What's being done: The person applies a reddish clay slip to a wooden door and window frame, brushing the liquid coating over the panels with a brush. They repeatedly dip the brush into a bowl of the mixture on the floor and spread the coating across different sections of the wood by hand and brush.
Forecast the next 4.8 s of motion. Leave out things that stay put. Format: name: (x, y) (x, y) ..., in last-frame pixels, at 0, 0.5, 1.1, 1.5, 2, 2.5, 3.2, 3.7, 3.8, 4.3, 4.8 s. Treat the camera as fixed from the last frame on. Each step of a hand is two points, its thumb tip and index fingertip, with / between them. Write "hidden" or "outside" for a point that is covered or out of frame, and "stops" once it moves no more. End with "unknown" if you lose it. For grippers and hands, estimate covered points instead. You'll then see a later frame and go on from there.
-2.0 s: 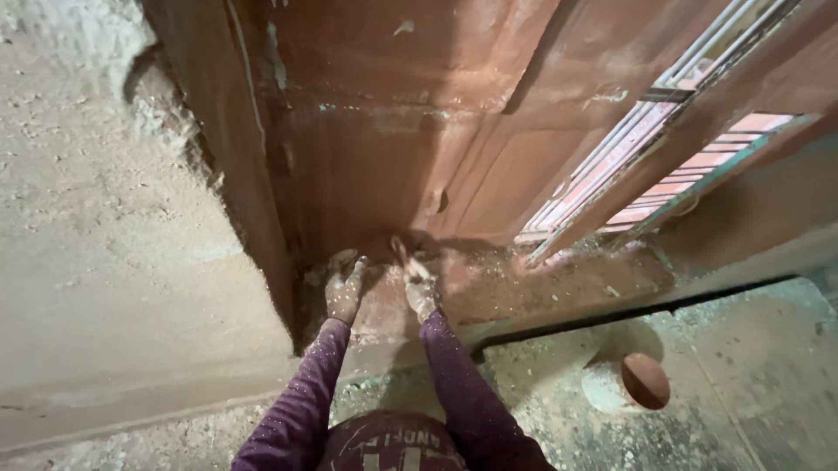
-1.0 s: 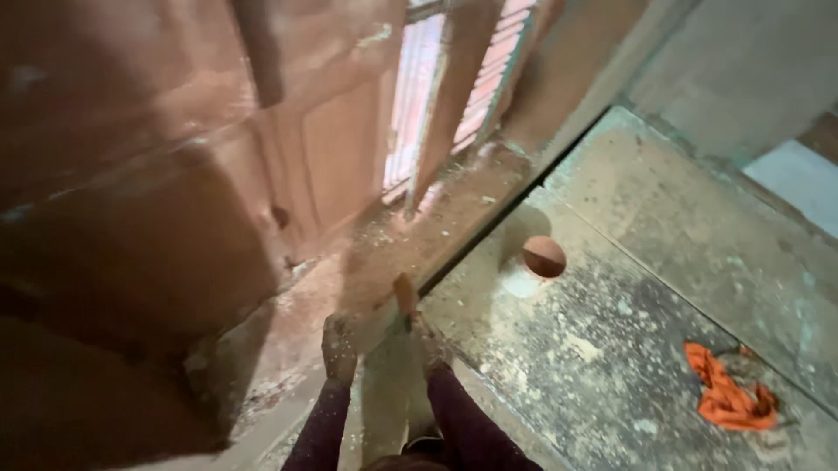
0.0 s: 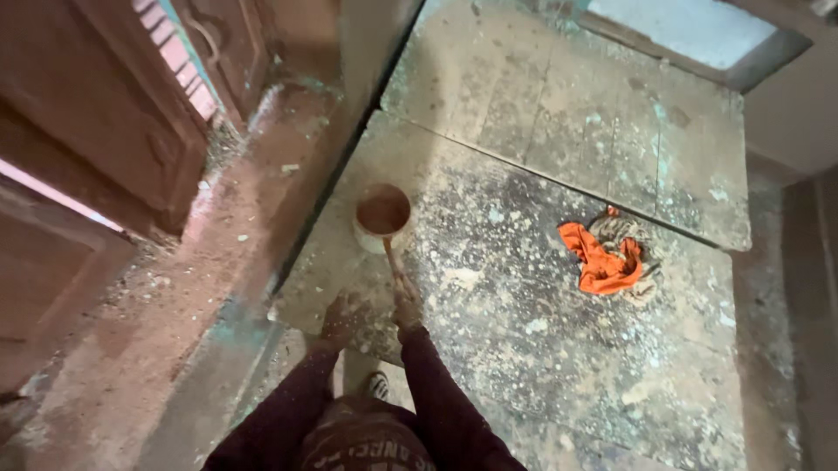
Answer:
wooden-handled paintbrush: (392, 258) (400, 235) (389, 237) (390, 240) (390, 240) (389, 246) (399, 219) (407, 243) (407, 244) (407, 233) (417, 234)
left hand: (376, 295)/(367, 275) (411, 296)/(392, 268) (396, 281)/(379, 254) (387, 277)/(373, 255) (382, 279)/(371, 253) (387, 275)/(378, 245) (381, 258)/(374, 230) (383, 252)/(376, 221) (385, 253)/(376, 218) (382, 264)/(375, 226) (375, 275)/(359, 228)
right hand: (391, 278)/(395, 260) (399, 248)/(407, 235) (389, 235)/(396, 235) (382, 233)/(383, 238) (384, 233)/(384, 234) (376, 246)/(382, 243) (410, 234)/(399, 214) (418, 257)/(413, 251) (419, 256)/(414, 252) (413, 229)/(411, 233) (428, 230)/(425, 231)

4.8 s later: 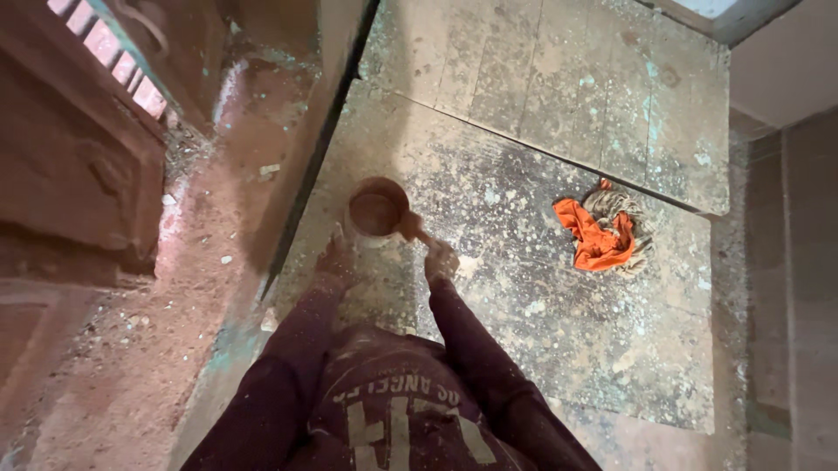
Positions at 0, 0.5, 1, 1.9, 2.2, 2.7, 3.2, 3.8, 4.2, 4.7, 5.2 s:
wooden-handled paintbrush: (418, 232) (408, 256) (271, 304) outside outside hidden hidden hidden hidden hidden hidden
left hand: (374, 276)/(351, 224) (383, 311)/(354, 272) (312, 310)/(302, 311) outside outside unknown
right hand: (430, 228)/(425, 227) (424, 262)/(415, 253) (328, 303)/(322, 290) outside outside unknown

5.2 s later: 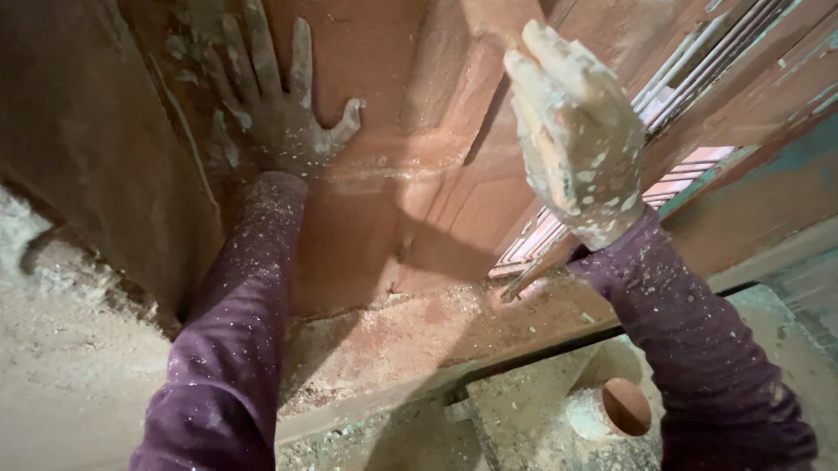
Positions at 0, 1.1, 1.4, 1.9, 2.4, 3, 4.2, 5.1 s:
wooden-handled paintbrush: (511, 29) (518, 77) (453, 178) (457, 83) (472, 50) (435, 145) (429, 222) (506, 35)
right hand: (511, 111)/(508, 82) (528, 149)/(524, 126) (478, 217)/(461, 189) (471, 140)/(465, 119) (493, 121)/(485, 100) (462, 205)/(444, 183) (456, 252)/(437, 227) (515, 104)/(509, 77)

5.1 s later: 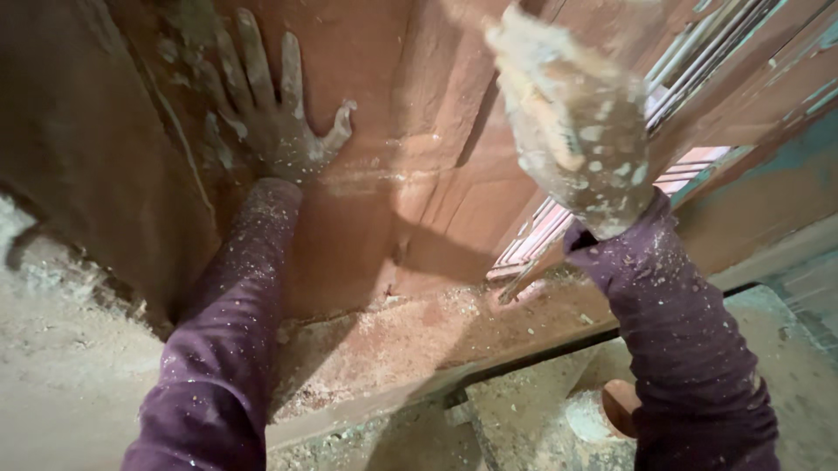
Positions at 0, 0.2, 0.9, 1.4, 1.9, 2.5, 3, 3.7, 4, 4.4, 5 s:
wooden-handled paintbrush: (495, 37) (445, 76) (427, 175) (423, 123) (476, 20) outside (466, 41) (445, 94) (461, 18) (430, 164) (420, 181)
left hand: (339, 116)/(286, 37) (341, 115)/(288, 41) (343, 111)/(293, 40) (346, 108)/(291, 39) stops
right hand: (506, 104)/(498, 78) (483, 140)/(460, 119) (459, 200)/(436, 175) (456, 182)/(432, 154) (509, 116)/(494, 88) (536, 62)/(526, 30) (499, 111)/(486, 89) (520, 84)/(507, 56) (493, 95)/(489, 52) (465, 198)/(447, 160) (452, 213)/(428, 187)

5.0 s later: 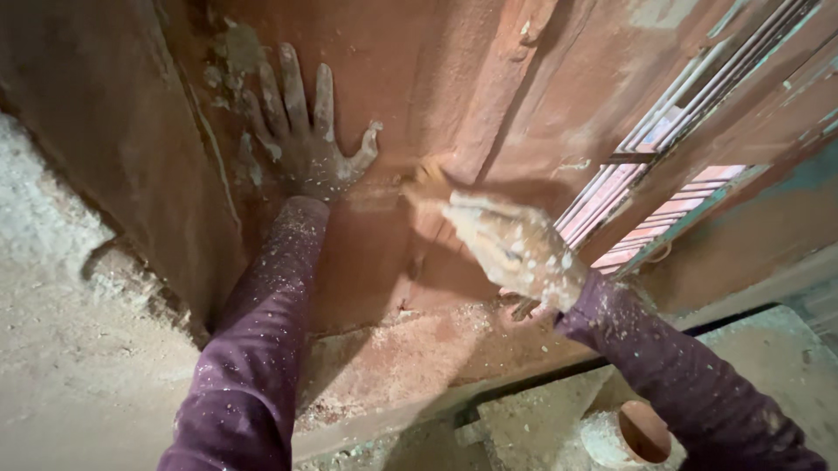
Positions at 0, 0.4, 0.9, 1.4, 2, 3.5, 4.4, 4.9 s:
wooden-handled paintbrush: (440, 198) (596, 76) (492, 108) (464, 185) (463, 177) (430, 214) (535, 80) (445, 196)
left hand: (369, 124)/(321, 69) (364, 129)/(314, 63) (366, 128)/(306, 65) (356, 130)/(307, 66) (360, 126)/(310, 63) (362, 128)/(314, 71) (369, 131)/(322, 73) (355, 127)/(298, 67)
right hand: (470, 229)/(448, 204) (580, 97)/(586, 51) (536, 161)/(527, 117) (486, 207)/(475, 168) (480, 196)/(468, 159) (450, 254)/(437, 228) (522, 114)/(505, 78) (472, 239)/(454, 215)

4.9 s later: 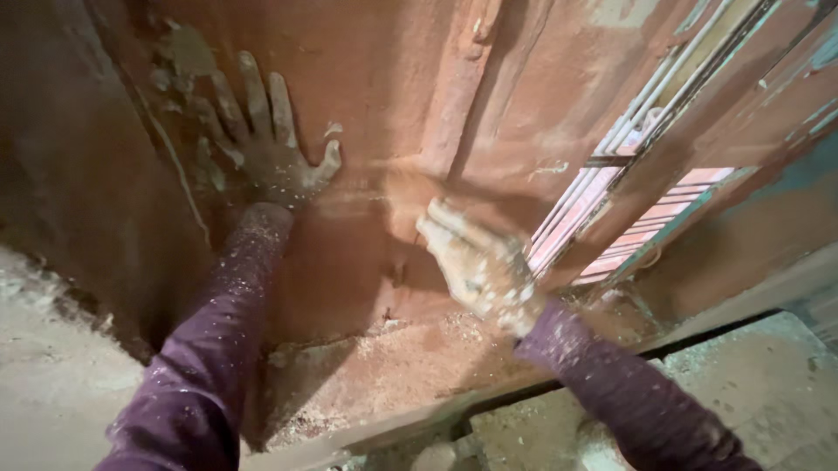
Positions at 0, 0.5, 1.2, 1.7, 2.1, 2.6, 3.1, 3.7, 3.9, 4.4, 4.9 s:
wooden-handled paintbrush: (415, 200) (443, 141) (480, 78) (463, 96) (547, 73) (604, 73) (607, 82) (471, 154) (427, 231) (402, 235) (423, 97)
right hand: (444, 243)/(425, 219) (462, 194)/(450, 167) (482, 90)/(472, 77) (466, 143)/(471, 115) (556, 93)/(558, 77) (613, 93)/(616, 78) (585, 97)/(581, 95) (489, 193)/(486, 183) (445, 251)/(439, 236) (424, 271)/(408, 262) (433, 168)/(421, 155)

